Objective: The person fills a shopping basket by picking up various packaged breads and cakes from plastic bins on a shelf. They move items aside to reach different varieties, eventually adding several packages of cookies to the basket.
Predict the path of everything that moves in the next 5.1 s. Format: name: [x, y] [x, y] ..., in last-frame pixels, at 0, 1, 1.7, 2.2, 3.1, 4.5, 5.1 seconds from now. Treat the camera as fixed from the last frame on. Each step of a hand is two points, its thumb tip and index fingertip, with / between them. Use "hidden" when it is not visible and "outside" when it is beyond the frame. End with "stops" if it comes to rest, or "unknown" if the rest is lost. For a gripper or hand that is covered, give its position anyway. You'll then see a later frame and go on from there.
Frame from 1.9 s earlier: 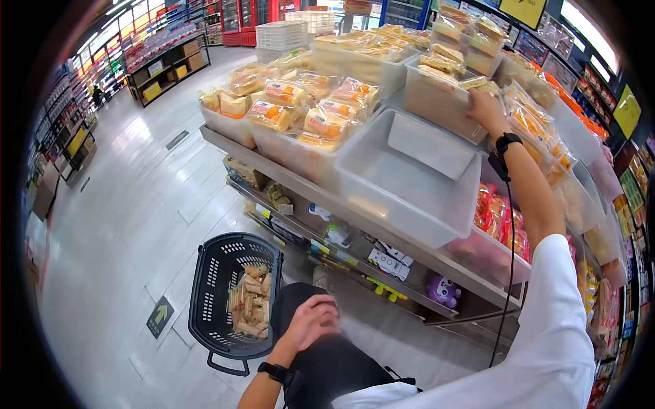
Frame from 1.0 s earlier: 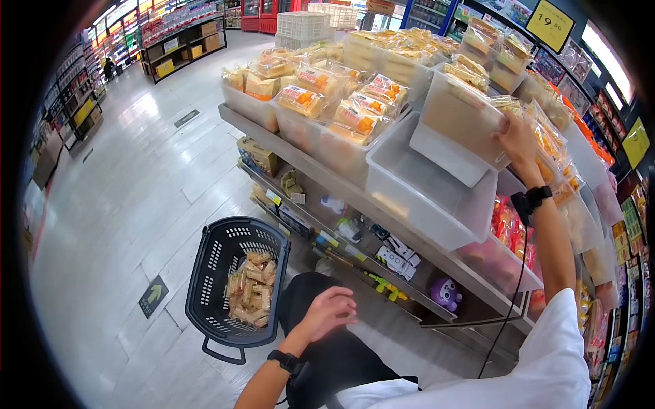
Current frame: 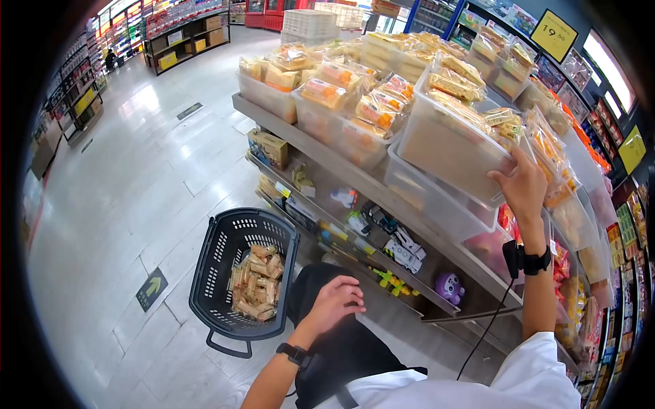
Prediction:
clear plastic bin of wrapped cakes: [460, 141] [457, 158] [455, 158] [448, 165] stops
bunch of wrapped cake bars: hidden hidden hidden [462, 120] [459, 116] [324, 286] [347, 278]
left hand: [350, 286]/[356, 281] [341, 285]/[349, 282] [345, 289]/[351, 282] [350, 287]/[354, 280] [350, 281]/[353, 273] [324, 284]/[333, 264] [339, 296]/[353, 291]
right hand: [496, 173]/[509, 150] [479, 191]/[491, 174] [478, 186]/[482, 180] [480, 198]/[477, 181] [464, 126]/[461, 97] [449, 176]/[444, 144] [474, 99]/[475, 86]

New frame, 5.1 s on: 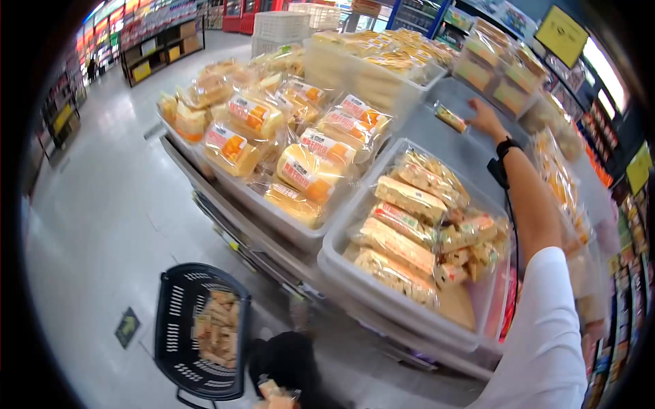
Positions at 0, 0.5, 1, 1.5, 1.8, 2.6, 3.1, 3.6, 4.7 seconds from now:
bunch of wrapped cake bars: [278, 397] [280, 397] outside [173, 394] [171, 400] [174, 367] hidden hidden hidden
single wrapped cake bar: [450, 119] [465, 128] outside outside hidden hidden hidden hidden hidden
bunch of wrapped cake bars: hidden hidden hidden hidden hidden [424, 280] [408, 260] [412, 264] outside
left hand: outside/[290, 402] [264, 403]/[287, 390] outside/[262, 396] [158, 388]/[165, 381] [159, 394]/[162, 384] [155, 363]/[154, 357] outside outside/[286, 406] outside/[205, 400]
right hand: [467, 118]/[469, 100] [466, 130]/[465, 122] [500, 398]/[491, 363] outside/[212, 388] outside [505, 331]/[517, 299] [406, 281]/[422, 209] [405, 281]/[418, 210] outside/[211, 403]

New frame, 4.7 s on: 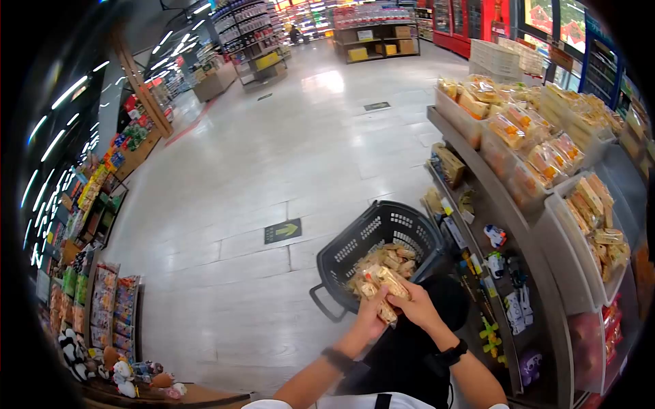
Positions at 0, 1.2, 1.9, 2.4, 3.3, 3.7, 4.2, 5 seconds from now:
bunch of wrapped cake bars: [383, 290] [347, 278] [381, 226] hidden hidden hidden hidden hidden
bunch of wrapped cake bars: hidden hidden hidden [600, 204] [589, 198] [586, 202] [587, 203] [624, 178]
left hand: [389, 287]/[393, 278] [346, 255]/[346, 239] [349, 252]/[354, 228] [425, 311]/[436, 305] [424, 308]/[434, 301] [424, 306]/[433, 299] [427, 309]/[435, 299] [414, 285]/[423, 278]
right hand: [392, 294]/[394, 284] [434, 276]/[418, 273] [428, 281]/[420, 273] [581, 265]/[580, 239] [583, 200]/[596, 178] [586, 209]/[592, 193] [583, 206]/[592, 193] [631, 172]/[614, 168]

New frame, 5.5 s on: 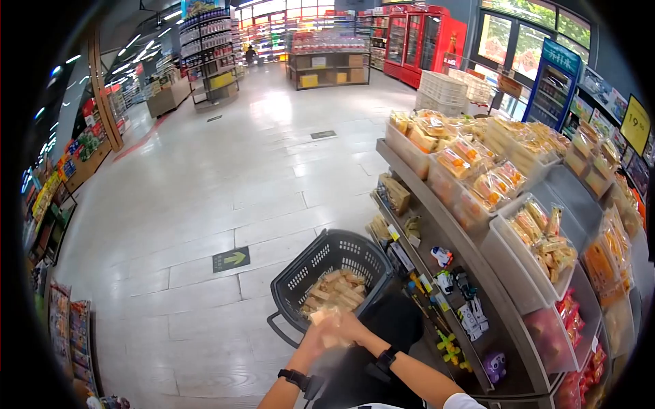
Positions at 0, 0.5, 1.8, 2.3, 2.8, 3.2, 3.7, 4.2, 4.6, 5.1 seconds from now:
bunch of wrapped cake bars: [330, 325] [330, 324] [372, 297] [366, 299] [369, 303] [363, 302] hidden hidden hidden hidden
left hand: [329, 313]/[334, 308] [323, 315]/[328, 311] [308, 306]/[307, 308] [308, 311]/[309, 309] [312, 306]/[312, 305] [288, 279]/[294, 266] [340, 303]/[349, 296] [410, 321]/[422, 317] [409, 317]/[419, 310] [411, 317]/[419, 309]
right hand: [323, 325]/[330, 306] [332, 312]/[331, 307] [386, 283]/[371, 277] [381, 283]/[363, 278] [380, 280]/[364, 283] [376, 283]/[361, 286] [395, 291]/[383, 287] [562, 253]/[569, 237] [514, 230]/[525, 208] [518, 228]/[521, 231]

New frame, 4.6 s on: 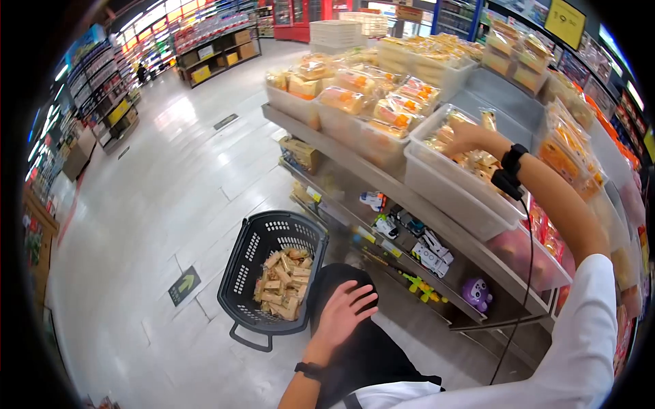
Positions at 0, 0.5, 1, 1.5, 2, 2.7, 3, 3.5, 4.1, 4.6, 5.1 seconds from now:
bunch of wrapped cake bars: [450, 143] [450, 146] [450, 146] [429, 192] [272, 316] [229, 304] [233, 283] hidden hidden hidden hidden
bunch of wrapped cake bars: hidden hidden hidden hidden [498, 157] [498, 157] [498, 157] [498, 157] [498, 157] [484, 160] [484, 161]
left hand: [345, 293]/[355, 280] [347, 292]/[354, 278] [344, 293]/[352, 280] [322, 297]/[340, 273] [247, 309]/[258, 306] [228, 285]/[240, 288] [234, 273]/[242, 276] [458, 221]/[467, 197] [481, 197]/[483, 179] stops
right hand: [438, 151]/[447, 122] [442, 147]/[449, 149] [448, 149]/[452, 144] [428, 194]/[424, 176] [289, 279]/[285, 287] [311, 250]/[295, 256] [313, 253]/[299, 261] [391, 274]/[379, 273] [561, 205]/[560, 187] [501, 188]/[484, 142] [499, 185]/[484, 146]

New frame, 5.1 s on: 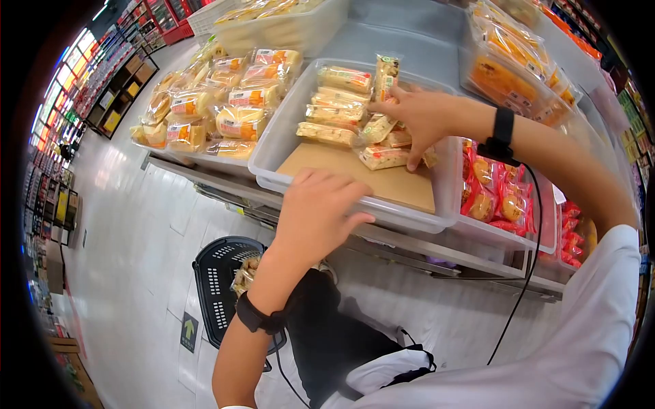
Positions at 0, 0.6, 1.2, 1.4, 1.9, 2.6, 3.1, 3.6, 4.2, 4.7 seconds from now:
bunch of wrapped cake bars: [383, 125] [397, 95] [234, 246] [216, 307] [230, 333] [217, 325] hidden hidden hidden hidden
left hand: [367, 215]/[365, 191] [371, 217]/[364, 192] [217, 273]/[250, 222] [205, 321]/[212, 293] [210, 351]/[217, 342] [200, 343]/[203, 336] [237, 332]/[229, 314] [329, 248]/[308, 193] [302, 245]/[299, 194] [312, 248]/[298, 195]
right hand: [411, 158]/[374, 107] [410, 118]/[395, 92] [221, 263]/[234, 234] [212, 310]/[228, 294] [233, 328]/[239, 328] [233, 307]/[230, 326] [302, 360]/[309, 324] [313, 104]/[346, 73] [312, 105]/[345, 84] [302, 90]/[331, 103]

